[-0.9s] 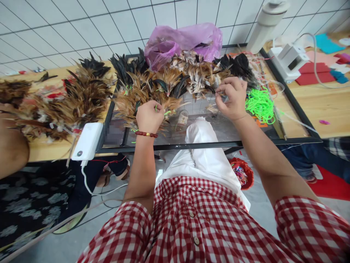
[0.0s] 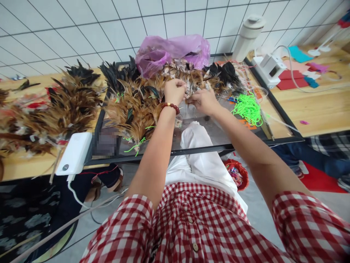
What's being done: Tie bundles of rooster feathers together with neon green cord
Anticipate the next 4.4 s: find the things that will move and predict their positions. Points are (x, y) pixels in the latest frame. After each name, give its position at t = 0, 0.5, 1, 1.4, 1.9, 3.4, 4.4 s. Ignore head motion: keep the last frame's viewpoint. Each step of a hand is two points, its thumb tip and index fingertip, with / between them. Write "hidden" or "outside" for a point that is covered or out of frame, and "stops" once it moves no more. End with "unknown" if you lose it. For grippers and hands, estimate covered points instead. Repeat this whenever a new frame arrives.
untied bunch of brown feathers: (182, 86) (183, 88) (188, 85) (188, 85) (187, 86) (191, 88) (189, 84)
left hand: (185, 86)/(186, 86) (182, 88)/(184, 88) (190, 93)/(193, 92) (190, 91)/(189, 94) (191, 92)/(191, 92) (199, 93)/(199, 95) (192, 90)/(192, 91)
right hand: (193, 104)/(188, 104) (203, 90)/(203, 91) (201, 91)/(200, 93) (192, 96)/(192, 97) unknown

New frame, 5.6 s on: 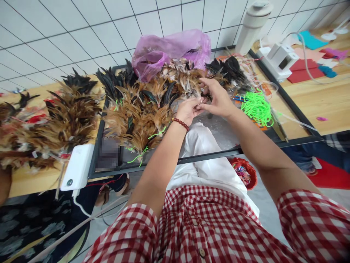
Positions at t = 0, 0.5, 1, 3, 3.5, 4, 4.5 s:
untied bunch of brown feathers: (195, 89) (198, 90) (199, 90) (176, 78) (176, 82) (185, 81) (192, 88)
left hand: (202, 95)/(201, 97) (208, 99)/(205, 101) (209, 99)/(210, 102) (179, 85)/(177, 83) (180, 88)/(177, 88) (190, 84)/(187, 90) (202, 97)/(198, 100)
right hand: (197, 111)/(196, 82) (203, 94)/(202, 101) (201, 95)/(203, 98) (280, 144)/(284, 136) (191, 99)/(191, 102) (214, 87)/(212, 89) (202, 101)/(200, 104)

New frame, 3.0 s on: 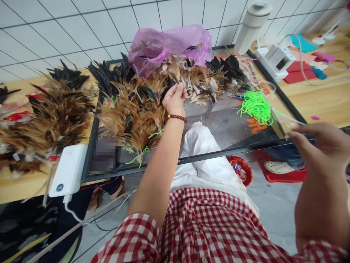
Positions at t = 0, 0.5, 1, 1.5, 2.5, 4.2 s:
untied bunch of brown feathers: (176, 75) (176, 79) (186, 78) (193, 85) (198, 87) (201, 86)
left hand: (180, 82)/(177, 80) (180, 85)/(177, 85) (191, 81)/(187, 87) (203, 95)/(199, 98) (209, 99)/(205, 102) (213, 97)/(209, 102)
right hand: (283, 142)/(289, 133) (191, 98)/(190, 101) (216, 85)/(213, 87) (203, 99)/(201, 102) (204, 100)/(203, 103) unknown

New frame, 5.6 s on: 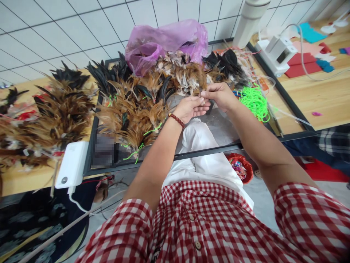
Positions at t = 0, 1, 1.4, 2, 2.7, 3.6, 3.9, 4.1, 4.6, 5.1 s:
untied bunch of brown feathers: (197, 84) (177, 76) (189, 82) (180, 78) (181, 78) (190, 81) (192, 80) (194, 82) (195, 81) (184, 81)
left hand: (208, 96)/(206, 101) (181, 81)/(182, 83) (195, 90)/(194, 93) (186, 81)/(186, 87) (186, 81)/(187, 85) (196, 92)/(197, 95) (201, 90)/(198, 95) (203, 93)/(199, 98) (202, 90)/(204, 93) (190, 84)/(191, 87)
right hand: (197, 93)/(204, 98) (191, 97)/(188, 96) (197, 95)/(195, 95) (207, 83)/(208, 82) (206, 87)/(213, 89) (198, 90)/(204, 93) (194, 94)/(200, 95) (196, 94)/(201, 96) (195, 99)/(197, 87) (204, 115)/(202, 112)

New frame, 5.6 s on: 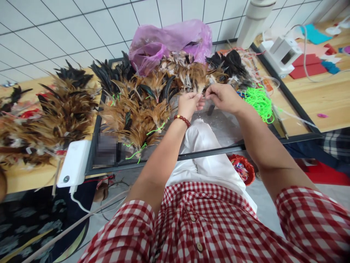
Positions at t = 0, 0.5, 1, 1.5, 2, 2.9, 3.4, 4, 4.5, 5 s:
untied bunch of brown feathers: (198, 81) (198, 83) (190, 83) (186, 82) (189, 80) (194, 75) (195, 75) (198, 78) (181, 78) (186, 79)
left hand: (204, 93)/(203, 96) (205, 96)/(202, 98) (192, 91)/(196, 92) (193, 92)/(195, 93) (193, 87)/(197, 86) (202, 86)/(200, 94) (204, 87)/(203, 95) (208, 93)/(206, 99) (186, 79)/(188, 86) (194, 85)/(193, 92)
right hand: (208, 99)/(205, 100) (204, 89)/(205, 92) (203, 91)/(206, 93) (209, 89)/(212, 95) unknown

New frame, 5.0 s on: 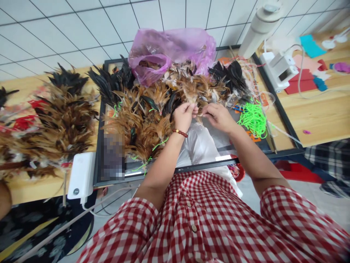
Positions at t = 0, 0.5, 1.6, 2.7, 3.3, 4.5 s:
untied bunch of brown feathers: (190, 93) (195, 94) (208, 97) (202, 94) (192, 96) (192, 93)
left hand: (197, 100)/(196, 106) (200, 105)/(200, 109) (204, 114)/(206, 118) (203, 111)/(204, 115) (199, 108)/(202, 111) (199, 104)/(200, 108)
right hand: (204, 115)/(200, 117) (206, 110)/(203, 112) (211, 109)/(214, 113) (202, 111)/(207, 113) (210, 101)/(212, 106) (207, 104)/(212, 104)

